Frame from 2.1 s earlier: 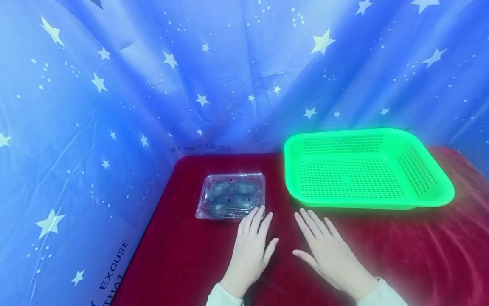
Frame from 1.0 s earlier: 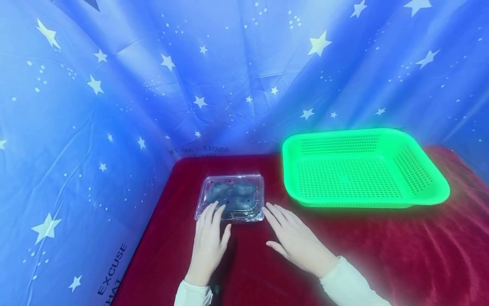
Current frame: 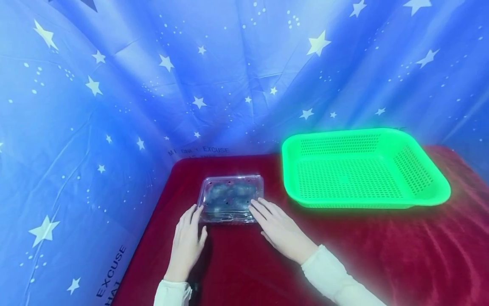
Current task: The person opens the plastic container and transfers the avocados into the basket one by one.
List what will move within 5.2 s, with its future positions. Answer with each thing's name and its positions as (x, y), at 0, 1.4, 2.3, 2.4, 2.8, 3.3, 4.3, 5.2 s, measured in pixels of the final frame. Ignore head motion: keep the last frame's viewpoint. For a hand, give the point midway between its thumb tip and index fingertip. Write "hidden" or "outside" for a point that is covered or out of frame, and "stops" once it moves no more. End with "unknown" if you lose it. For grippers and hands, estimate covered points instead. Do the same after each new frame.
right hand: (262, 222) (260, 213) (261, 211) (261, 211) (259, 211) stops

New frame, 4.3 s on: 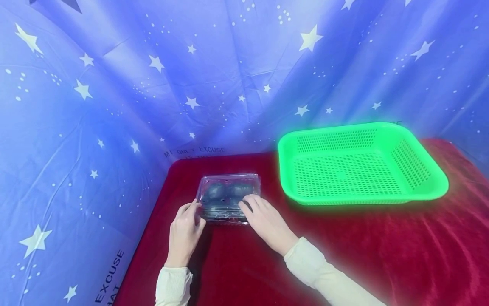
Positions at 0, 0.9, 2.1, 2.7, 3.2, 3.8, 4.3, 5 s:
left hand: (204, 212) (205, 211) (203, 205) (202, 203) (200, 197) (197, 191) (196, 185) (196, 177)
right hand: (253, 212) (253, 213) (254, 212) (253, 205) (255, 198) (253, 188) (254, 181) (255, 176)

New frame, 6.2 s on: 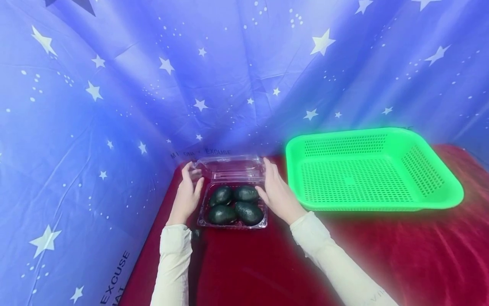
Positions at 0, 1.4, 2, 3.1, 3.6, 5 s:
left hand: (204, 170) (215, 182) (212, 193) (213, 198) stops
right hand: (267, 173) (269, 178) (267, 187) (254, 199) (250, 210) (246, 215)

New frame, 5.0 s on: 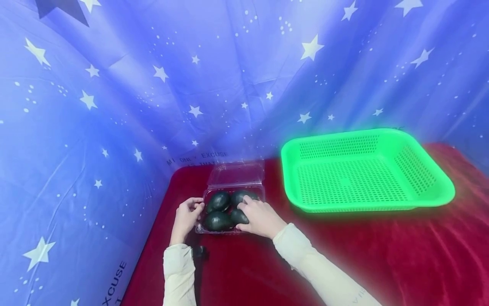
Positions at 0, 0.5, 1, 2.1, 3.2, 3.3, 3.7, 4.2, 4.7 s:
dark green avocado: (243, 218) (242, 213) (245, 205) (265, 188) (280, 179) (281, 179) (292, 178) (299, 179) (303, 183)
right hand: (244, 219) (244, 215) (248, 209) (267, 189) (281, 179) (282, 179) (293, 178) (299, 179) (305, 184)

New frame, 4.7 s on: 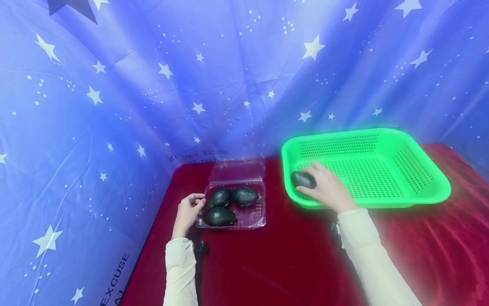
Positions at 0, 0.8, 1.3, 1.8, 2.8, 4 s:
dark green avocado: (303, 180) (305, 187) (306, 189) (306, 190) hidden (310, 191)
right hand: (305, 181) (308, 187) (308, 190) (308, 186) (285, 181) (257, 196)

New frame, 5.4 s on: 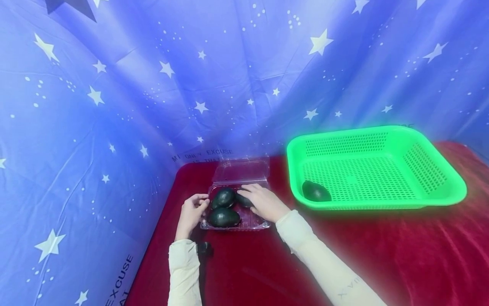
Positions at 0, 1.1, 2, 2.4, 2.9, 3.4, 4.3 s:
dark green avocado: (248, 198) (247, 200) (245, 196) (248, 190) (254, 182) (263, 176) (281, 167)
right hand: (250, 201) (248, 202) (248, 199) (252, 192) (258, 183) (266, 175) (285, 166)

